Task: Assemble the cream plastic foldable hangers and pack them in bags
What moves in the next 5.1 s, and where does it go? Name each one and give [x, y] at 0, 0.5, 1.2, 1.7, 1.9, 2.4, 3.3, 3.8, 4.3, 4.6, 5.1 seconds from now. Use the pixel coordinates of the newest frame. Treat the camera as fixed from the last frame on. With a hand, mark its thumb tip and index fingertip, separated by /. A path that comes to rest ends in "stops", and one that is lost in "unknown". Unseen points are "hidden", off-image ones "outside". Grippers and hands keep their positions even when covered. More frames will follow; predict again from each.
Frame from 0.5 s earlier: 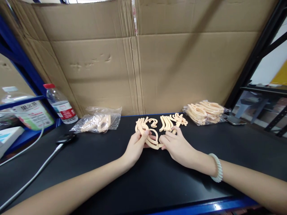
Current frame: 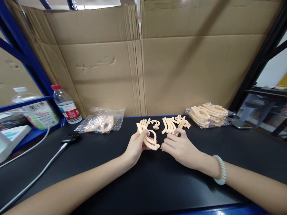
cream plastic hanger hook: [154, 134] [154, 134] [154, 135] [155, 135] [155, 135] [156, 135] [157, 136] [158, 139] [168, 161] [163, 160] hidden
cream plastic hanger arm: [177, 131] [177, 122] [174, 126] stops
small cream plastic hanger clip: hidden hidden hidden hidden hidden hidden hidden [154, 148] [154, 150] [171, 139] [173, 149]
left hand: [149, 129]/[149, 135] [148, 129]/[149, 135] [149, 129]/[150, 136] [150, 129]/[150, 136] [150, 129]/[151, 136] [151, 130]/[152, 136] [151, 130]/[152, 135] [155, 132]/[156, 137] [157, 137]/[156, 140] [156, 136]/[155, 140] [154, 141]/[156, 139]
right hand: [166, 144]/[167, 150] [180, 125]/[177, 127] [177, 130]/[175, 131] [179, 129]/[174, 132] [180, 130]/[173, 132] [179, 130]/[174, 133] [165, 143]/[159, 133] [166, 147]/[157, 143] [163, 144]/[154, 134] [167, 132]/[163, 129] [163, 139]/[162, 146]

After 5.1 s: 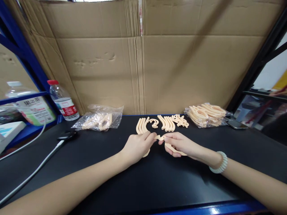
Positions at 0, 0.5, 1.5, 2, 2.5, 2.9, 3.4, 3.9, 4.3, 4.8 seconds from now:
cream plastic hanger arm: [148, 145] [149, 147] [140, 146] [144, 144] [143, 144] [146, 144] [150, 140] [146, 142] [140, 133] [135, 128]
cream plastic hanger hook: hidden hidden [152, 144] [157, 140] [155, 140] [160, 137] [167, 141] [169, 137] [168, 141] [167, 136]
small cream plastic hanger clip: [171, 148] [170, 146] [183, 112] [184, 119] hidden hidden hidden hidden hidden hidden
left hand: [153, 140]/[154, 138] [156, 141]/[153, 144] [148, 127]/[148, 132] [145, 126]/[146, 130] [147, 126]/[145, 130] [149, 127]/[146, 130] [155, 144]/[164, 136] [156, 151]/[154, 153] [150, 141]/[153, 145] [134, 133]/[139, 135]
right hand: [162, 137]/[160, 144] [160, 141]/[165, 149] [185, 115]/[179, 115] [188, 121]/[178, 119] [162, 153]/[156, 144] [159, 158]/[156, 152] [164, 147]/[165, 148] [161, 152]/[165, 154] [163, 143]/[162, 145] [164, 138]/[164, 139]

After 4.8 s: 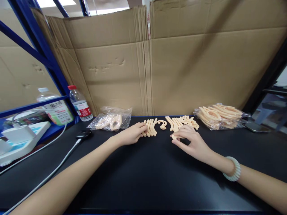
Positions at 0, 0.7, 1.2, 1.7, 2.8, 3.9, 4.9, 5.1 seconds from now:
cream plastic hanger arm: [144, 128] [145, 123] [144, 121] [143, 121] [144, 120] [144, 120] [144, 123] [143, 123]
cream plastic hanger hook: [176, 137] [174, 135] [161, 114] [160, 120] [161, 116] stops
left hand: [143, 134]/[147, 136] [152, 135]/[155, 130] [152, 132]/[155, 130] [152, 132]/[154, 128] [156, 138]/[156, 126] [156, 137]/[157, 125] [143, 132]/[147, 123] [141, 133]/[145, 122]
right hand: [173, 140]/[173, 140] [172, 140]/[169, 138] [161, 127]/[159, 127] [163, 124]/[159, 120] [177, 135]/[171, 124] [185, 123]/[180, 119] [164, 124]/[159, 117] [166, 135]/[160, 129]

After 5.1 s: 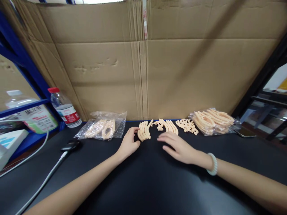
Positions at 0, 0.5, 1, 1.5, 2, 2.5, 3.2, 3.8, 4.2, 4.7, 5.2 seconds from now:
cream plastic hanger arm: [139, 131] [141, 130] [141, 130] [141, 129] [140, 129] [138, 131] [140, 128] [146, 145] [148, 142] [147, 138] [150, 144]
cream plastic hanger hook: [158, 125] [158, 125] [158, 125] [158, 125] [158, 125] [158, 125] [159, 125] [159, 119] [172, 132] [169, 133] [171, 139]
left hand: [137, 142]/[141, 131] [141, 137]/[142, 130] [137, 138]/[142, 131] [138, 139]/[144, 131] [137, 140]/[144, 134] [139, 139]/[144, 138] [143, 139]/[148, 140] [151, 145]/[152, 147] [153, 147]/[152, 123] [156, 141]/[154, 132] [158, 147]/[156, 145]
right hand: [164, 146]/[157, 140] [165, 158]/[157, 154] [165, 157]/[156, 154] [165, 157]/[156, 154] [165, 157]/[156, 155] [165, 157]/[157, 154] [162, 134]/[157, 129] [160, 123]/[158, 125] [171, 133]/[168, 132] [170, 143]/[170, 141] [169, 144]/[169, 143]

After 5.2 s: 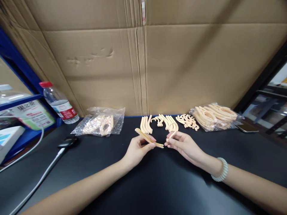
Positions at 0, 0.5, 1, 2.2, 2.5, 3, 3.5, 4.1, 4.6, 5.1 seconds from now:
cream plastic hanger arm: [148, 140] [149, 142] [150, 147] [147, 138] [147, 137] [146, 136] [146, 135] [144, 135] [145, 136] [147, 138]
cream plastic hanger hook: [171, 135] [169, 133] [169, 133] [169, 134] [160, 133] [161, 131] [161, 130] [159, 133] [158, 136] [156, 142]
cream plastic hanger arm: [175, 123] [175, 123] [175, 123] [175, 123] [175, 123] [174, 122] [176, 124] [173, 132] [173, 131] [171, 134]
left hand: [157, 144]/[155, 142] [159, 147]/[157, 145] [159, 149]/[159, 150] [161, 147]/[155, 138] [163, 148]/[159, 145] [160, 145]/[158, 142] [160, 144]/[159, 142] [160, 147]/[157, 144] [161, 148]/[156, 145] [163, 152]/[159, 148]
right hand: [168, 141]/[169, 139] [166, 142]/[167, 145] [165, 143]/[168, 146] [163, 145]/[163, 146] [168, 133]/[167, 136] [170, 131]/[165, 129] [177, 122]/[172, 123] [171, 135]/[170, 128] [167, 145]/[165, 136] [164, 147]/[162, 140]

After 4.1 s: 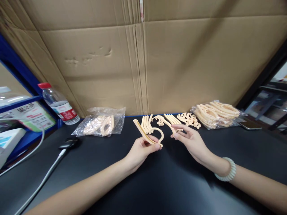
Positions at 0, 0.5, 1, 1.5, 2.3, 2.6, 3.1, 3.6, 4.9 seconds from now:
cream plastic hanger arm: [145, 135] [146, 136] [148, 138] [149, 137] [148, 139] [153, 144] [153, 145] [152, 142] [152, 139]
cream plastic hanger hook: [161, 133] [159, 135] [157, 141] [158, 139] [157, 135] [170, 133] [169, 132] [166, 129] [167, 127]
cream plastic hanger arm: [175, 131] [175, 130] [173, 133] [171, 139] [180, 140] [185, 142] [183, 142] [180, 139] [181, 137]
smartphone: [250, 125] [250, 125] [250, 125] [250, 125] [250, 125] [250, 125] [250, 125] [250, 125] [244, 119]
left hand: [162, 147]/[159, 143] [163, 147]/[158, 144] [165, 151]/[161, 147] [164, 152]/[158, 147] [155, 139]/[152, 140] [149, 139]/[147, 139] [145, 142]/[143, 144] [144, 140]/[142, 143] [143, 133]/[143, 137]
right hand: [173, 134]/[171, 127] [169, 144]/[166, 135] [166, 147]/[164, 139] [165, 151]/[163, 148] [178, 144]/[179, 140] [188, 144]/[187, 140] [186, 144]/[187, 142] [186, 138]/[186, 139] [235, 118]/[241, 117]

